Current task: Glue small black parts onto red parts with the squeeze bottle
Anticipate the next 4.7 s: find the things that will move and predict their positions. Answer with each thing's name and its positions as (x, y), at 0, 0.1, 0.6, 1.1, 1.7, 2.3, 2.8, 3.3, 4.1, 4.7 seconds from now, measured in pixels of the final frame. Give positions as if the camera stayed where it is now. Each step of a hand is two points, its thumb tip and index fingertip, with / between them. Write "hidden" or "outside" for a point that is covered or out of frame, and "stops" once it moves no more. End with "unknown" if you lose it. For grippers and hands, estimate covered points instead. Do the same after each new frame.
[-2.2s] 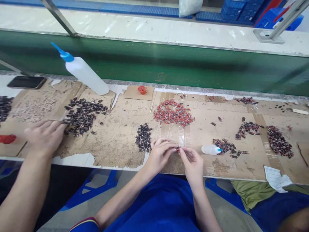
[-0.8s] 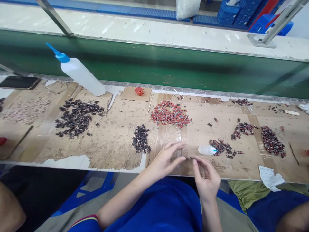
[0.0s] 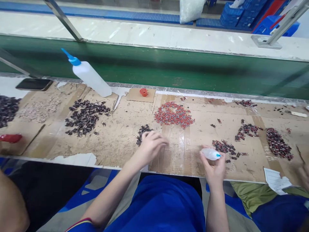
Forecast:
small squeeze bottle with blue tip: (211, 154) (209, 152) (199, 151) (194, 149) (195, 149) (205, 147) (201, 143) stops
small red part: hidden hidden hidden hidden hidden hidden hidden (180, 141) (182, 150) (181, 152)
left hand: (164, 143)/(169, 145) (173, 148)/(175, 149) (173, 149)/(176, 144) (173, 148)/(176, 147) (173, 148)/(176, 148) (173, 148)/(176, 147) (166, 122)/(169, 124) (179, 142)/(180, 143) (176, 148)/(178, 149) (178, 153)/(182, 152)
right hand: (200, 152)/(208, 151) (200, 154)/(208, 153) (200, 148)/(200, 151) (193, 146)/(193, 150) (196, 145)/(196, 150) (202, 147)/(207, 149) (194, 146)/(210, 144) (182, 155)/(186, 150) (183, 152)/(183, 148) (182, 152)/(180, 151)

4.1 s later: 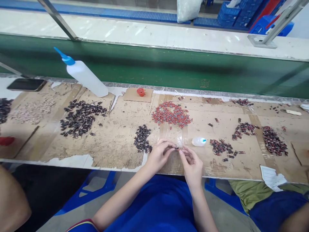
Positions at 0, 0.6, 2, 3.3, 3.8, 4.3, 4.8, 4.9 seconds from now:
small squeeze bottle with blue tip: (198, 142) (198, 142) (198, 142) (193, 146) (189, 145) (189, 145) (204, 142) (201, 141)
left hand: (174, 148)/(176, 148) (175, 152)/(180, 151) (160, 137)/(165, 133) (169, 144)/(173, 141) (170, 144)/(172, 142) (170, 143)/(172, 142) (171, 142)/(172, 139) (170, 136)/(172, 135)
right hand: (181, 151)/(181, 147) (180, 152)/(178, 150) (210, 152)/(219, 147) (191, 143)/(191, 145) (187, 143)/(187, 146) (186, 143)/(187, 147) (196, 142)/(209, 145) (194, 142)/(208, 143)

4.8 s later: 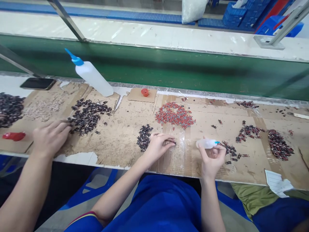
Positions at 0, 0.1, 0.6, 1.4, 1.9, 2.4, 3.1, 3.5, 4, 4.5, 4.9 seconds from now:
small squeeze bottle with blue tip: (207, 144) (204, 143) (200, 140) (200, 140) (200, 140) (200, 140) (200, 140) (200, 140) (200, 140) (200, 140) (202, 143)
small black part: (174, 143) (174, 143) (174, 143) (174, 143) (174, 144) (177, 148) (178, 147) (178, 148) (178, 149) hidden hidden
small red part: hidden hidden hidden (178, 142) (179, 144) (178, 148) (179, 147) (179, 148) (179, 149) hidden hidden
left hand: (174, 142)/(175, 140) (173, 136)/(174, 136) (172, 131)/(173, 131) (175, 141)/(177, 141) (173, 143)/(175, 144) (177, 147)/(180, 147) (176, 148)/(179, 142) (176, 149)/(180, 141) (179, 149)/(179, 142) (161, 134)/(163, 133) (158, 130)/(159, 133)
right hand: (199, 144)/(212, 147) (197, 143)/(211, 145) (192, 156)/(198, 159) (180, 144)/(178, 143) (180, 145)/(181, 144) (180, 146)/(180, 147) (181, 147)/(182, 147) (183, 150)/(180, 149) (181, 150)/(181, 149) (211, 151)/(219, 146) (195, 143)/(201, 141)

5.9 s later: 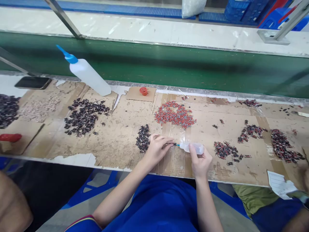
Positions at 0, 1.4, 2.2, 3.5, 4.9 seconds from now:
small squeeze bottle with blue tip: (193, 148) (203, 142) (198, 144) stops
small black part: (174, 144) (174, 144) hidden (176, 150) (190, 157)
small red part: hidden hidden (182, 144) (177, 150) (191, 157)
left hand: (172, 144)/(174, 141) (171, 138)/(172, 136) (178, 142)/(179, 144) (173, 147)/(178, 150) (187, 159)/(192, 156)
right hand: (189, 144)/(189, 149) (196, 146)/(209, 147) (179, 153)/(182, 146) (178, 152)/(176, 150) (190, 160)/(188, 159)

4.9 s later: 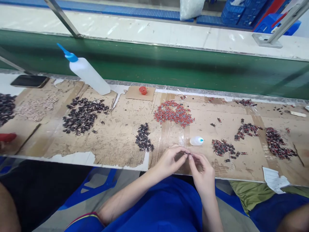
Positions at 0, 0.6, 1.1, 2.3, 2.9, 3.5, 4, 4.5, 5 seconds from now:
small squeeze bottle with blue tip: (196, 141) (195, 140) (203, 145) (191, 148) (192, 148) (197, 140) (196, 144) stops
small black part: hidden hidden (163, 142) (174, 144) (174, 144) (171, 143) (156, 136) (156, 138) (153, 139)
left hand: (186, 156)/(190, 153) (143, 142)/(153, 142) (161, 140)/(163, 143) (173, 144)/(175, 141) (173, 144)/(174, 143) (168, 142)/(173, 141) (153, 137)/(158, 136) (154, 140)/(159, 138) (151, 140)/(155, 139)
right hand: (189, 157)/(187, 156) (190, 145)/(196, 140) (197, 148)/(203, 146) (189, 145)/(187, 147) (189, 146)/(187, 148) (191, 144)/(202, 142) (223, 130)/(220, 121) (177, 129)/(171, 127) (178, 117)/(178, 117)

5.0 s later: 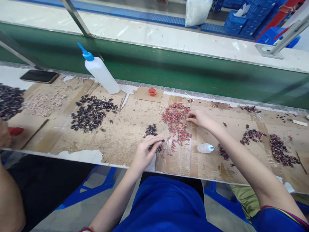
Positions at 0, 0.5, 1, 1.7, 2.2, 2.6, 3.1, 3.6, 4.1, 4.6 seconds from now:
small squeeze bottle with blue tip: (205, 148) (205, 148) (205, 148) (205, 148) (205, 148) (207, 151) (217, 159) (206, 157) (204, 157) (204, 156)
small black part: (163, 140) (183, 150) (188, 159) (185, 158) hidden hidden hidden hidden hidden hidden
small red part: (186, 119) (207, 150) (190, 159) (186, 158) hidden hidden hidden hidden hidden hidden
left hand: (161, 142)/(165, 141) (180, 149)/(184, 148) (185, 159)/(190, 159) (183, 160)/(186, 160) (164, 146)/(169, 145) (160, 140)/(165, 139) (181, 156)/(184, 156) (181, 156)/(184, 152) (181, 155)/(183, 154) (181, 155)/(183, 154)
right hand: (186, 120)/(186, 121) (210, 151)/(206, 145) (191, 161)/(189, 160) (188, 162)/(185, 157) (219, 160)/(226, 153) (199, 151)/(205, 150) (221, 158)/(215, 154) (205, 154)/(201, 158) (202, 154)/(197, 155) (203, 154)/(198, 156)

